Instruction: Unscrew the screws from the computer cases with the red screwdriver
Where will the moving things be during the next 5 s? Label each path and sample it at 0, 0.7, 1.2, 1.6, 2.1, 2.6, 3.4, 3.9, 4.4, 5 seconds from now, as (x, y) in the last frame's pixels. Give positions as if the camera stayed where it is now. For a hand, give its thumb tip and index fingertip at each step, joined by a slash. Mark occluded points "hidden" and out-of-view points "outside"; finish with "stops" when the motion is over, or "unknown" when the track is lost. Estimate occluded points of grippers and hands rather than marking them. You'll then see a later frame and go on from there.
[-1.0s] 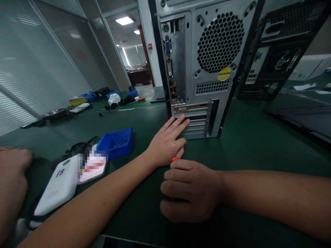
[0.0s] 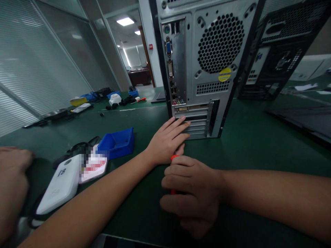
red and black screwdriver: (174, 169) (177, 169) (180, 176) (176, 177) (177, 177) (173, 179) (178, 179) (174, 179) (173, 178) (172, 175)
left hand: (182, 145)/(189, 138) (181, 155)/(179, 150) (185, 155)/(185, 153) (180, 158)/(178, 154) (186, 156)/(187, 153) (182, 157)/(179, 154) (186, 163)/(184, 157) (186, 161)/(185, 155) (184, 161)/(184, 155) (183, 163)/(182, 156)
right hand: (178, 232)/(161, 204) (170, 222)/(174, 205) (170, 211)/(167, 205) (177, 226)/(158, 220) (170, 215)/(169, 211) (171, 221)/(155, 223) (167, 214)/(181, 214) (174, 243)/(160, 220) (170, 226)/(159, 220) (168, 221)/(167, 217)

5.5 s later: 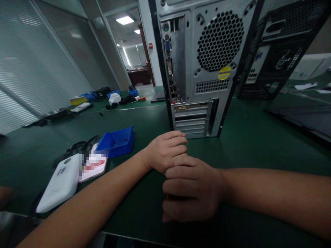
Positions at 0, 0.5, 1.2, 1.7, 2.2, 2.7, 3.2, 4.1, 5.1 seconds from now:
right hand: (165, 222)/(164, 208) (170, 226)/(156, 212) (164, 226)/(156, 212) (164, 218)/(165, 209) (165, 213)/(173, 209) (166, 215)/(168, 209) (167, 229)/(155, 210) (163, 225)/(158, 207) (164, 221)/(163, 208)

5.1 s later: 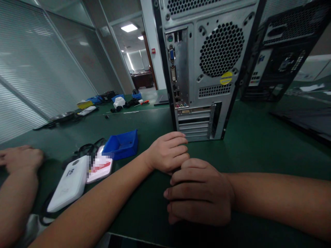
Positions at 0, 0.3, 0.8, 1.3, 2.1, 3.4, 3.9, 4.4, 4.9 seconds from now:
red and black screwdriver: (176, 179) (176, 181) (177, 183) (179, 182) (173, 183) (178, 184) (176, 182) (176, 183) (183, 185)
right hand: (170, 223)/(169, 209) (172, 225)/(159, 210) (173, 216)/(171, 204) (181, 206)/(159, 198) (181, 202)/(168, 197) (173, 215)/(159, 203) (174, 220)/(171, 211) (173, 227)/(158, 212) (172, 226)/(173, 203)

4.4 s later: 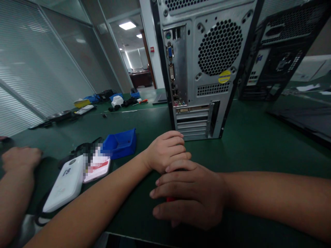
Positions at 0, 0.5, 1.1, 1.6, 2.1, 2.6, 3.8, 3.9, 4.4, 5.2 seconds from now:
red and black screwdriver: (173, 182) (181, 184) (175, 183) (180, 184) (172, 183) (179, 183) stops
left hand: (185, 163)/(189, 157) (186, 163)/(184, 157) (186, 160)/(185, 156) (185, 164)/(184, 154) (184, 160)/(181, 157) (182, 163)/(180, 157) (183, 159)/(182, 155) (183, 158)/(183, 154) (184, 156)/(181, 154) (184, 158)/(180, 156)
right hand: (170, 226)/(155, 211) (169, 224)/(170, 202) (169, 221)/(161, 199) (175, 227)/(168, 201) (168, 222)/(161, 200) (169, 227)/(171, 197) (172, 221)/(173, 200) (172, 223)/(167, 201) (172, 230)/(164, 205) (176, 230)/(160, 198)

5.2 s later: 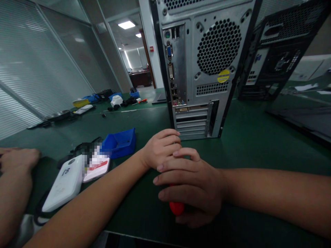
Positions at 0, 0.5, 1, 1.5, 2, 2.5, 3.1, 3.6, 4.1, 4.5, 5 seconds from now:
red and black screwdriver: (176, 182) (175, 181) (177, 180) (174, 179) (172, 179) (178, 179) (176, 177) (167, 178) (169, 178) (171, 179) (175, 175)
left hand: (183, 157)/(179, 155) (183, 158)/(179, 155) (179, 162)/(179, 154) (178, 162)/(180, 153) (178, 164)/(179, 153) (179, 163)/(180, 151) (178, 163)/(180, 152) (177, 158)/(180, 152) (179, 161)/(181, 152) (181, 157)/(182, 151) (178, 154)/(179, 150)
right hand: (176, 227)/(160, 196) (171, 214)/(162, 191) (171, 211)/(170, 183) (172, 216)/(157, 180) (172, 212)/(170, 182) (172, 217)/(170, 174) (180, 219)/(160, 179) (170, 209)/(175, 180) (177, 207)/(160, 180) (174, 230)/(165, 185) (180, 198)/(162, 176)

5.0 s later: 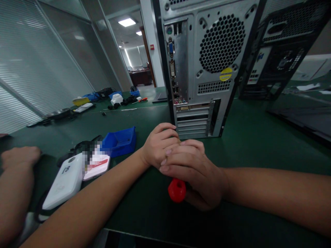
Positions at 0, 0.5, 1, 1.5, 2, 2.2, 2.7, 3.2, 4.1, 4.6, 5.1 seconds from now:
red and black screwdriver: (176, 174) (173, 175) (173, 173) (188, 179) (182, 180) (178, 181) (170, 179) (176, 180) (173, 180) stops
left hand: (179, 153)/(180, 149) (182, 155)/(181, 150) (181, 147)/(182, 146) (185, 157)/(183, 150) (182, 154)/(183, 151) (183, 155)/(185, 152) (182, 158)/(185, 151) (183, 162)/(183, 151) (184, 154)/(183, 149) (186, 152)/(180, 152) (181, 157)/(179, 154)
right hand: (182, 197)/(163, 175) (176, 196)/(175, 181) (177, 187)/(161, 178) (169, 190)/(182, 182) (189, 220)/(159, 193) (186, 216)/(163, 199) (171, 218)/(171, 191) (170, 212)/(176, 192) (171, 217)/(173, 192) (175, 215)/(157, 195) (170, 216)/(166, 192)

